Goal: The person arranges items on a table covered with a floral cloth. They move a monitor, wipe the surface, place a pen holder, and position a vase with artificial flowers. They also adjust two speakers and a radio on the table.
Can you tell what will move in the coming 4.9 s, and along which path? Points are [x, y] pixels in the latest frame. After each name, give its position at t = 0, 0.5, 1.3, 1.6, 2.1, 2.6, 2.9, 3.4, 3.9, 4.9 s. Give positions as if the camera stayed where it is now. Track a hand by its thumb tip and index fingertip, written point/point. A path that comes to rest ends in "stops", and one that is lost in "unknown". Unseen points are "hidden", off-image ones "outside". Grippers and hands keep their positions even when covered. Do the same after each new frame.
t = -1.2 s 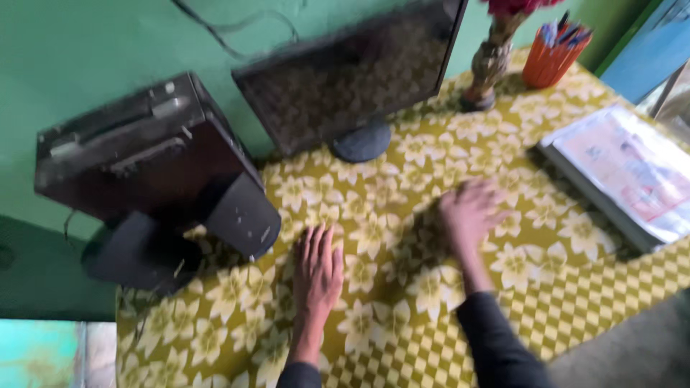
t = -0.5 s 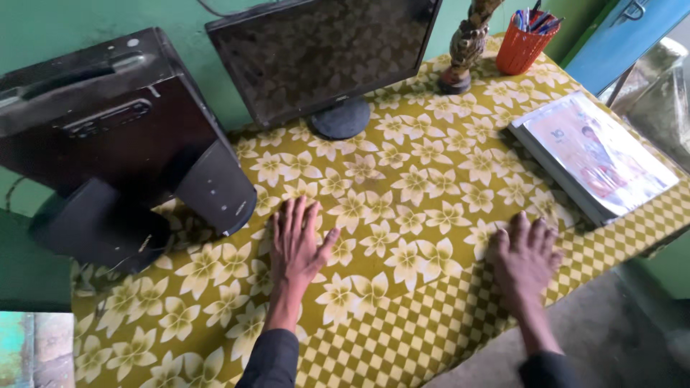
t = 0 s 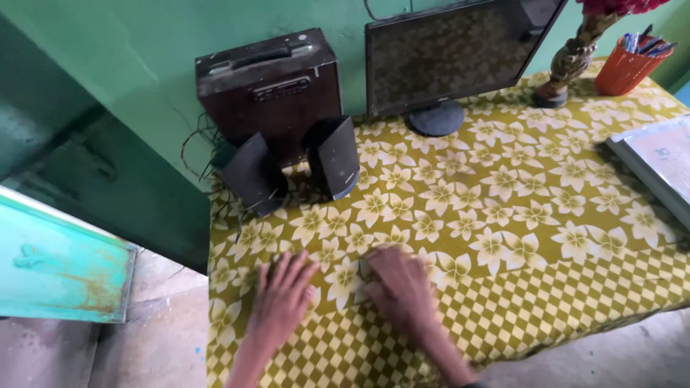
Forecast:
black speaker: [252, 175] [252, 175] [252, 175] [252, 175] [252, 175] [252, 175] [255, 165] [386, 148] [444, 135] [424, 111]
black speaker: [334, 156] [334, 156] [334, 156] [334, 156] [334, 156] [334, 156] [333, 149] [466, 141] [499, 151] [498, 140]
left hand: [316, 282]/[318, 254] [261, 303]/[262, 276] [299, 316]/[286, 279] [223, 340]/[207, 312] [305, 301]/[279, 273] [240, 159]/[194, 134] [252, 161]/[215, 151] [396, 153]/[353, 128] [461, 134]/[420, 108] [436, 128]/[403, 91]
right hand: [378, 283]/[377, 256] [424, 274]/[450, 251] [432, 304]/[453, 275] [348, 283]/[363, 256] [316, 283]/[312, 250] [305, 154]/[354, 106] [312, 156]/[350, 101] [449, 152]/[513, 107] [484, 158]/[556, 115] [484, 156]/[546, 130]

